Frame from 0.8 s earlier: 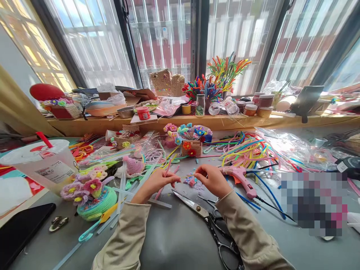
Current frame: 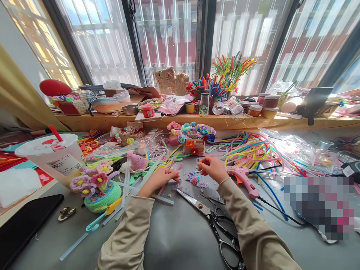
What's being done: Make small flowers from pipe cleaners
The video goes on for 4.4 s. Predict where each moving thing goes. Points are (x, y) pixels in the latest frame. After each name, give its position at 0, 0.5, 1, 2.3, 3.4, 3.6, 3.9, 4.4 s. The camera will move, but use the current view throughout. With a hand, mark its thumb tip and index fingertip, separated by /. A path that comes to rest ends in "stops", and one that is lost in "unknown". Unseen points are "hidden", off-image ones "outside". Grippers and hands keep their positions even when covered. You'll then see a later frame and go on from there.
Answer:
pink pipe cleaner piece: (170, 167) (167, 164) (186, 170) (193, 164) (194, 160) (196, 156) (194, 160) (190, 164)
small blue and pink fuzzy clump: (193, 178) (193, 178) (185, 177) (190, 177) stops
left hand: (178, 171)/(178, 179) (173, 168)/(170, 177) (185, 183)/(185, 177) (190, 163)/(193, 167) (186, 161)/(185, 165) (192, 168)/(189, 176) (193, 169)/(191, 163) (185, 161)/(185, 162)
right hand: (198, 165)/(198, 165) (197, 177)/(198, 175) (203, 180)/(199, 175) (204, 159)/(204, 161) (198, 163)/(198, 166) (201, 160)/(200, 164) (198, 163)/(198, 166) (195, 167)/(196, 170)

